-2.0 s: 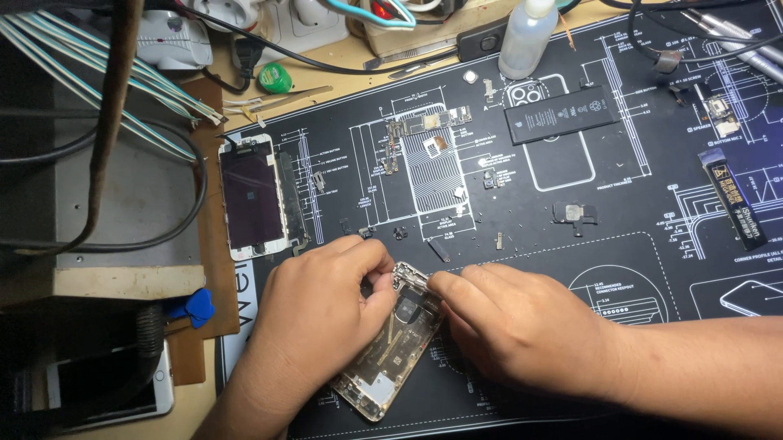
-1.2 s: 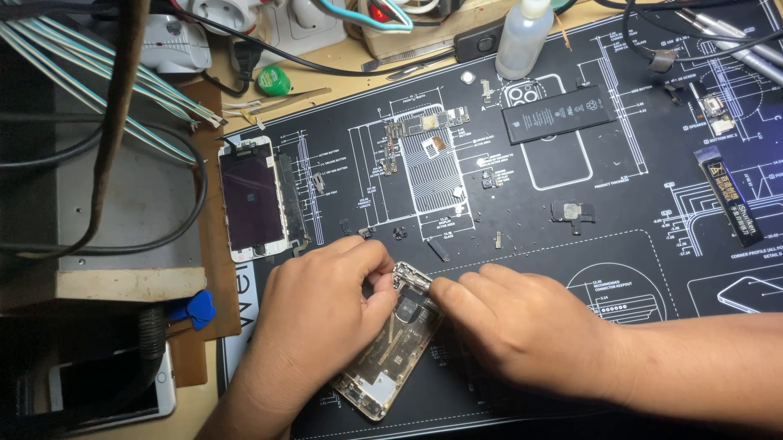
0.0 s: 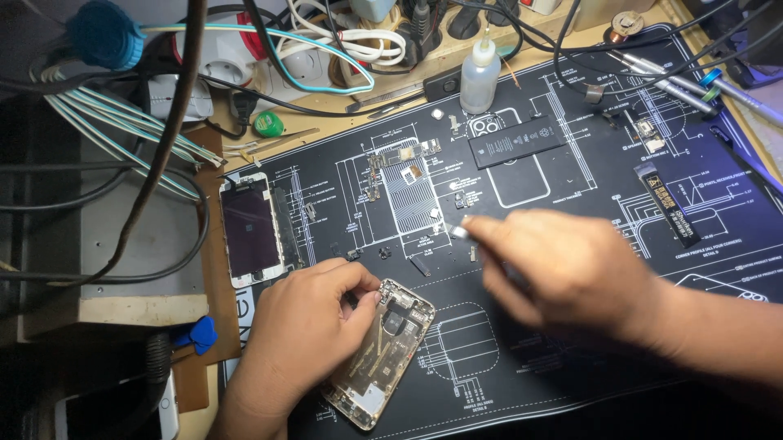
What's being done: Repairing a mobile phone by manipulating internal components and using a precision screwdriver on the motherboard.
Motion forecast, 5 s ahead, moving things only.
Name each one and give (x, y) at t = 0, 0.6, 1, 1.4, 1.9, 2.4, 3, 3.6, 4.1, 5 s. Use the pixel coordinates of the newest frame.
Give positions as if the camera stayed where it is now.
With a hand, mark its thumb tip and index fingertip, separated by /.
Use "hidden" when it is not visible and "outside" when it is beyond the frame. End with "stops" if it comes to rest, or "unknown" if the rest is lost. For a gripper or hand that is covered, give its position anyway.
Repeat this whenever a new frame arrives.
slim metal precision screwdriver: (495, 259) (611, 136) (614, 137) (521, 181) (523, 183) (529, 184) hidden hidden (528, 193) (524, 186)
right hand: (480, 253)/(468, 222) (635, 127)/(615, 128) (639, 130)/(617, 132) (545, 195)/(516, 178) (555, 183)/(531, 175) (565, 183)/(537, 173) (562, 212)/(513, 188) (579, 203)/(520, 183) (579, 198)/(516, 187) (575, 193)/(513, 176)

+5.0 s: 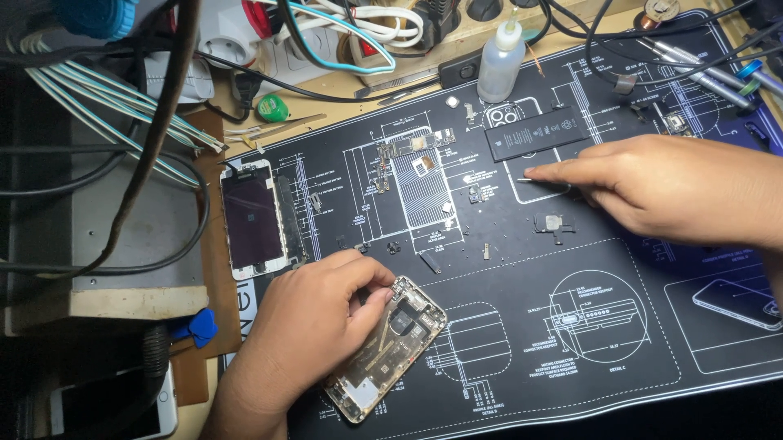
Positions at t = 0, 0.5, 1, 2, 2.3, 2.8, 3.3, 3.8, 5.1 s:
slim metal precision screwdriver: (541, 182) hidden hidden hidden hidden hidden (557, 176) stops
right hand: (596, 192)/(530, 171) (580, 187)/(520, 166) (584, 189)/(522, 167) (587, 190)/(523, 168) (588, 187)/(525, 166) (586, 193)/(525, 168) (576, 190)/(542, 170) (575, 189)/(544, 170) (593, 188)/(540, 176)

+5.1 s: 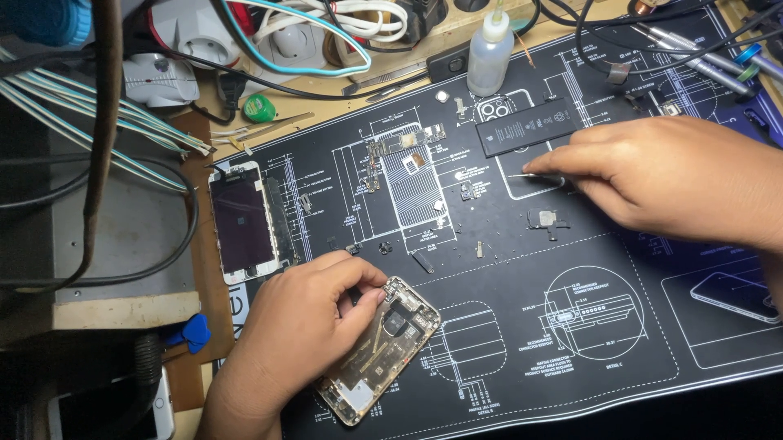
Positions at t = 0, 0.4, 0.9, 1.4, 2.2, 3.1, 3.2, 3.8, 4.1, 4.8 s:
slim metal precision screwdriver: (546, 175) (540, 172) (541, 160) (547, 163) (510, 228) (494, 303) (495, 304) (497, 305) (496, 305) (492, 296)
left hand: (372, 296)/(378, 292) (372, 296)/(378, 292) (373, 294)/(377, 293) (372, 295)/(378, 293) (384, 292)/(389, 287) (470, 322)/(455, 319) (469, 316)/(456, 320) (469, 318)/(452, 322) (469, 318)/(452, 323) (369, 291)/(347, 296)
right hand: (586, 182)/(532, 170) (585, 178)/(528, 165) (575, 175)/(524, 151) (574, 177)/(531, 154) (539, 234)/(495, 230) (516, 309)/(500, 312) (518, 308)/(500, 312) (520, 312)/(517, 315) (520, 312)/(517, 316) (503, 309)/(484, 304)

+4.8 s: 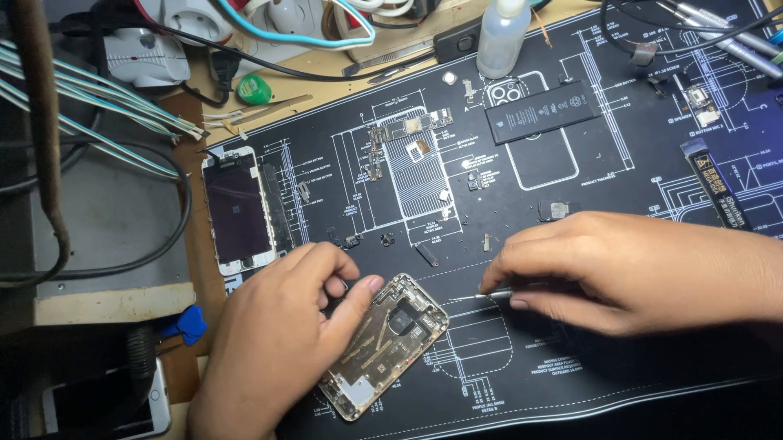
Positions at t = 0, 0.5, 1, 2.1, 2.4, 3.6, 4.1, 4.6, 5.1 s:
slim metal precision screwdriver: (503, 295) (476, 304) (409, 306) (393, 298) stops
left hand: (372, 287)/(348, 291) (364, 311)/(358, 316) (366, 317)/(353, 314) (362, 315)/(355, 320) (361, 314)/(355, 319) (362, 313)/(356, 318) (365, 316)/(355, 321) (366, 312)/(358, 302) (367, 313)/(361, 304)
right hand: (515, 309)/(493, 303) (489, 317)/(449, 297) (452, 325)/(412, 298) (430, 323)/(403, 292) (432, 321)/(402, 292) (437, 322)/(399, 292) (426, 323)/(399, 293) (428, 327)/(395, 290) (430, 329)/(401, 301)

